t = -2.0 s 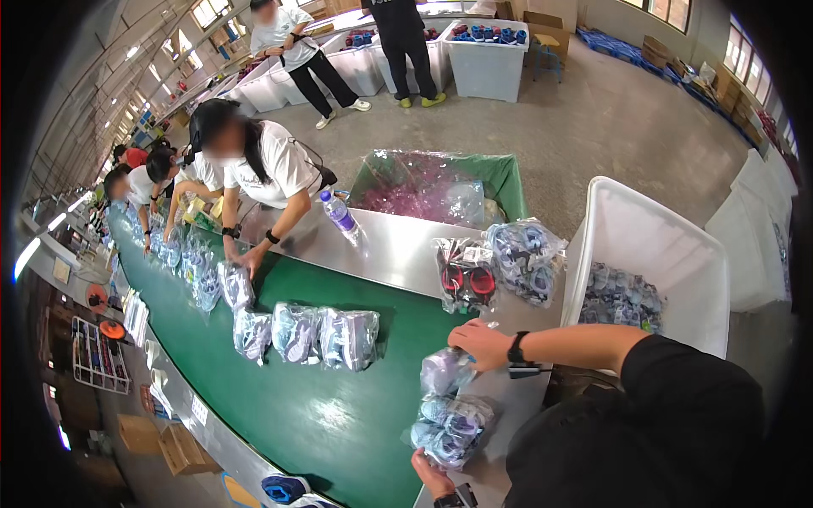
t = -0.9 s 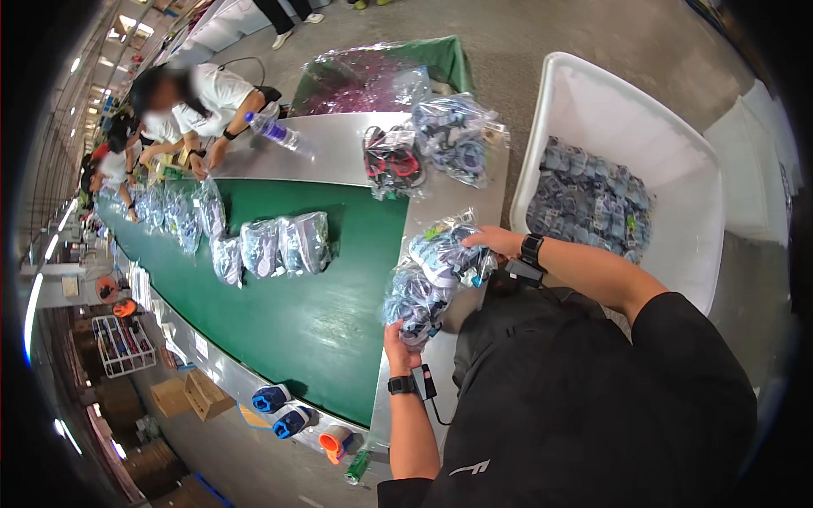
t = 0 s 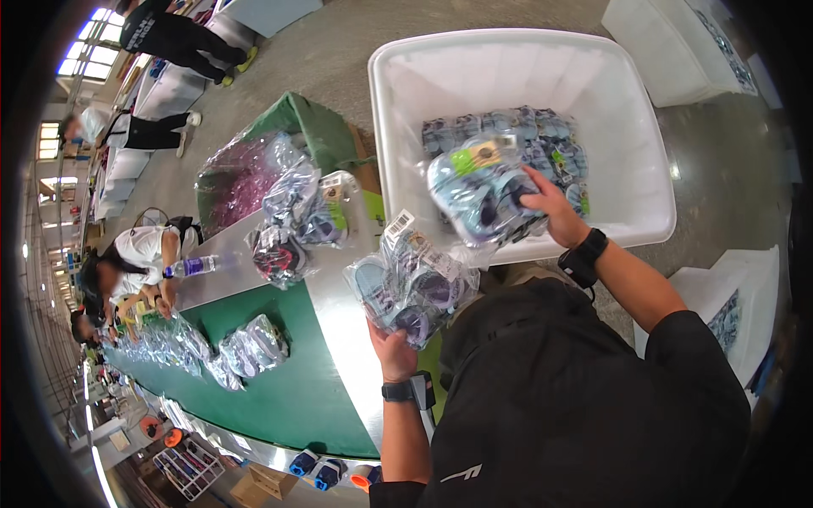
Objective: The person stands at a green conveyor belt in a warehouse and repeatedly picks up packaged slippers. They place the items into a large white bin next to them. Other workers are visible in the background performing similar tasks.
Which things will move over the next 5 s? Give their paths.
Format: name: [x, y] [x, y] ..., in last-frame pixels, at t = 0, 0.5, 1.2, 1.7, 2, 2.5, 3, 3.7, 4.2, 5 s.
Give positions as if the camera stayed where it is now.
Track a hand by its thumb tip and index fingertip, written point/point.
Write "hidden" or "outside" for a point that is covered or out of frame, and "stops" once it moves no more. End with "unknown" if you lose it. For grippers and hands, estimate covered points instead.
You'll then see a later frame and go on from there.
bagged pair of light blue shoes: [410, 287] [445, 259] [471, 186] hidden hidden hidden hidden hidden hidden hidden
bagged pair of light blue shoes: [485, 194] [587, 196] [556, 164] hidden hidden hidden hidden hidden hidden hidden
bagged pair of light blue shoes: [264, 342] [264, 342] [264, 342] [264, 342] [264, 342] [264, 342] [290, 331] [369, 394] [366, 393] [363, 326]
bagged pair of light blue shoes: [240, 353] [240, 353] [240, 353] [240, 353] [240, 353] [240, 353] [240, 353] [250, 355] [290, 365] [377, 277]
left hand: [403, 332]/[378, 296] [431, 283]/[415, 257] [465, 204]/[443, 192] [403, 296]/[399, 292] [363, 338]/[359, 332] [276, 348]/[268, 352] [301, 344]/[291, 348] [376, 412]/[364, 418] [375, 406]/[355, 410] [340, 338]/[351, 328]
right hand: [527, 197]/[518, 169] [604, 194]/[600, 198] [574, 169]/[575, 160] [528, 181]/[531, 174] [419, 180]/[420, 176] [324, 248]/[326, 240] [273, 303]/[279, 297] [256, 345]/[260, 325] [334, 341]/[309, 345] [383, 261]/[395, 242]

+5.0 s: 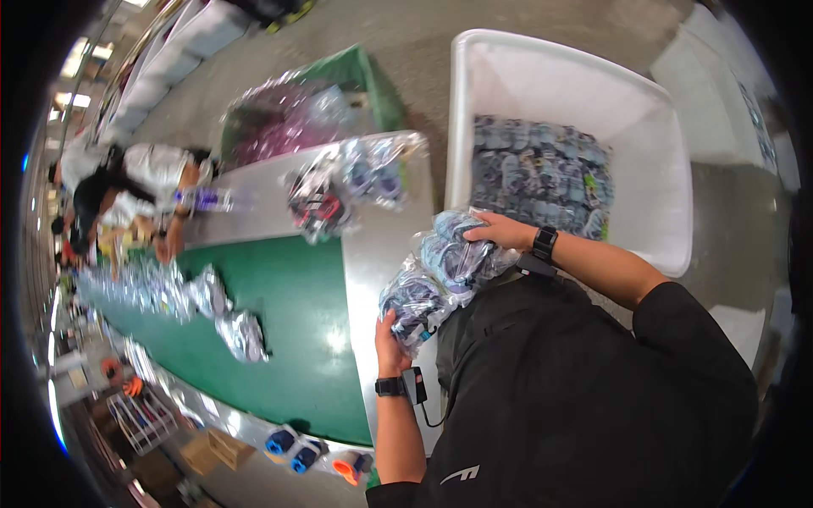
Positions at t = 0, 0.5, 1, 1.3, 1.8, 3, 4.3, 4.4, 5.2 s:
bagged pair of light blue shoes: [417, 302] [492, 266] [514, 175] [532, 157] [532, 157] hidden hidden hidden hidden
bagged pair of light blue shoes: [462, 250] [589, 235] [627, 231] [634, 234] [566, 192] hidden hidden hidden hidden
bagged pair of light blue shoes: hidden hidden hidden hidden hidden hidden [377, 168] [378, 172] [364, 146]
left hand: [390, 312]/[401, 303] [478, 264]/[469, 254] [494, 179]/[465, 166] [486, 216]/[475, 209] [450, 304]/[445, 301] [391, 338]/[385, 333] [407, 353]/[414, 358] [409, 354]/[417, 359] [385, 320]/[393, 325]
right hand: [467, 235]/[468, 221] [595, 229]/[586, 225] [635, 236]/[634, 228] [644, 238]/[641, 237] [571, 204]/[577, 199] [460, 208]/[455, 204] [364, 158]/[366, 159] [367, 160]/[369, 161] [358, 137]/[368, 134]

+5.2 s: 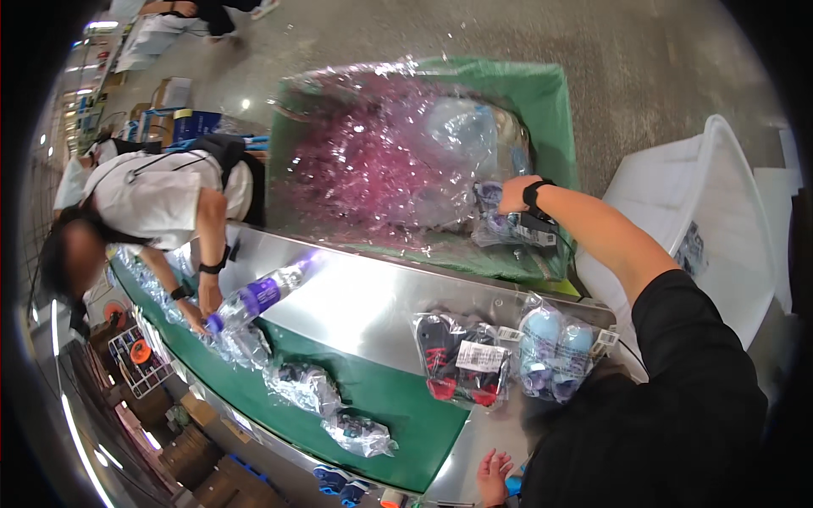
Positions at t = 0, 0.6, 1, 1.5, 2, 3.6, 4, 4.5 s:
bagged pair of light blue shoes: [360, 433] [360, 433] [360, 433] [360, 433] [360, 433] [431, 480] [435, 484] [446, 491]
bagged pair of light blue shoes: [305, 386] [305, 386] [305, 386] [305, 386] [305, 386] [370, 458] [436, 496] [468, 475]
bagged pair of light blue shoes: [506, 213] [563, 255] [546, 375] [525, 369] stops
left hand: [494, 459]/[494, 450] [485, 449]/[481, 439] [485, 462]/[482, 454] [478, 461]/[475, 454] [387, 452]/[376, 447] [453, 478]/[431, 470] [458, 479]/[432, 472] [448, 483]/[446, 470]
right hand: [509, 209]/[522, 207] [605, 261]/[627, 240] [583, 378]/[595, 363] [562, 378]/[563, 358] [602, 410]/[603, 400] [404, 432]/[382, 424] [484, 463]/[456, 468] [464, 451]/[468, 438]

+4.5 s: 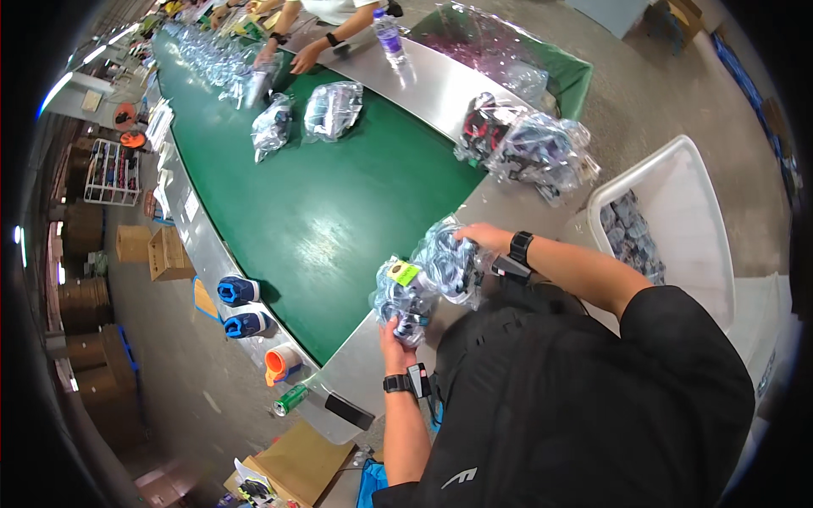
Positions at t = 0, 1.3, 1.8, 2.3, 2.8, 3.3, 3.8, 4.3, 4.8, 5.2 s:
bagged pair of light blue shoes: [403, 298] [608, 262] [609, 284] [608, 283] [591, 281] [601, 278] [629, 288] [657, 301] [625, 271] hidden
bagged pair of light blue shoes: [451, 260] [680, 290] [670, 349] [678, 359] [678, 357] [671, 335] [671, 335] hidden hidden hidden
left hand: [394, 319]/[396, 309] [606, 280]/[594, 251] [615, 279]/[603, 251] [618, 279]/[610, 250] [606, 279]/[593, 249] [620, 280]/[607, 248] [640, 293]/[630, 265] [589, 298]/[580, 286] [506, 320]/[494, 311] [448, 284]/[438, 276]
right hand: [455, 237]/[456, 243] [672, 298]/[668, 283] [665, 359]/[656, 361] [674, 371]/[669, 375] [675, 368]/[674, 373] [664, 340]/[661, 345] [650, 307]/[641, 292] [662, 308]/[663, 310] [633, 299]/[633, 306] [629, 302]/[627, 305]

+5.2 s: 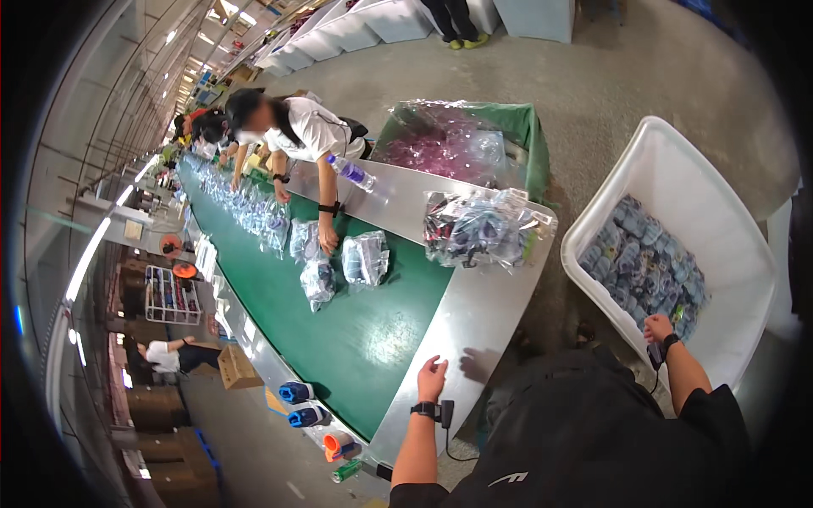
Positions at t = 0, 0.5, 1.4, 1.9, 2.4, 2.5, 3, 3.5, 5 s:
bagged pair of light blue shoes: [365, 258] [365, 258] [413, 308] [429, 315] [451, 323] [465, 323] [471, 323] [473, 324] [610, 312]
bagged pair of light blue shoes: [318, 282] [318, 282] [318, 282] [318, 282] [318, 282] [318, 282] [329, 292] [353, 345] [480, 349]
left hand: [446, 361]/[440, 356] [384, 286]/[374, 282] [417, 326]/[404, 317] [434, 334]/[421, 322] [436, 338]/[430, 327] [408, 328]/[403, 321] [350, 300]/[336, 290] [358, 378]/[370, 369] [453, 363]/[456, 364]
right hand: [647, 319]/[647, 322] [632, 346]/[634, 341] [607, 343]/[610, 337] [513, 312]/[519, 306] [481, 321]/[489, 302] [493, 323]/[498, 308] [499, 327]/[505, 318] [499, 328]/[504, 318] [621, 314]/[616, 311]

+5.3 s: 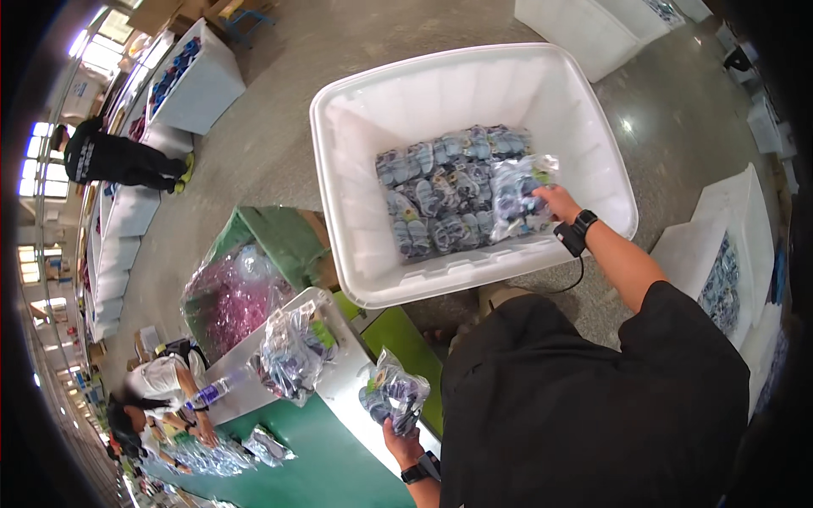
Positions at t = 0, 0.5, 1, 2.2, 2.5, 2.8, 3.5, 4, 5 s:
bagged pair of light blue shoes: [522, 194] [545, 214] [505, 208] hidden hidden hidden hidden hidden hidden
bagged pair of light blue shoes: [394, 392] [403, 364] [400, 345] [510, 168] [517, 126] [517, 126] hidden hidden hidden
bagged pair of light blue shoes: [268, 446] [268, 446] [268, 446] [268, 446] [268, 446] [268, 446] [268, 446] [294, 425] [331, 416]
left hand: [385, 420]/[398, 416] [387, 394]/[397, 390] [383, 375]/[386, 369] [409, 333]/[402, 328] [410, 363]/[404, 359] [405, 385]/[400, 382] [375, 424]/[372, 423] [305, 434]/[296, 439] [322, 446]/[325, 430]
right hand: [534, 191]/[536, 198] [553, 206]/[554, 217] [516, 207]/[526, 199] [533, 164]/[531, 170] [536, 170]/[543, 169] [507, 208]/[508, 210] [502, 231]/[504, 231] [477, 289]/[479, 283] [458, 313]/[461, 303]

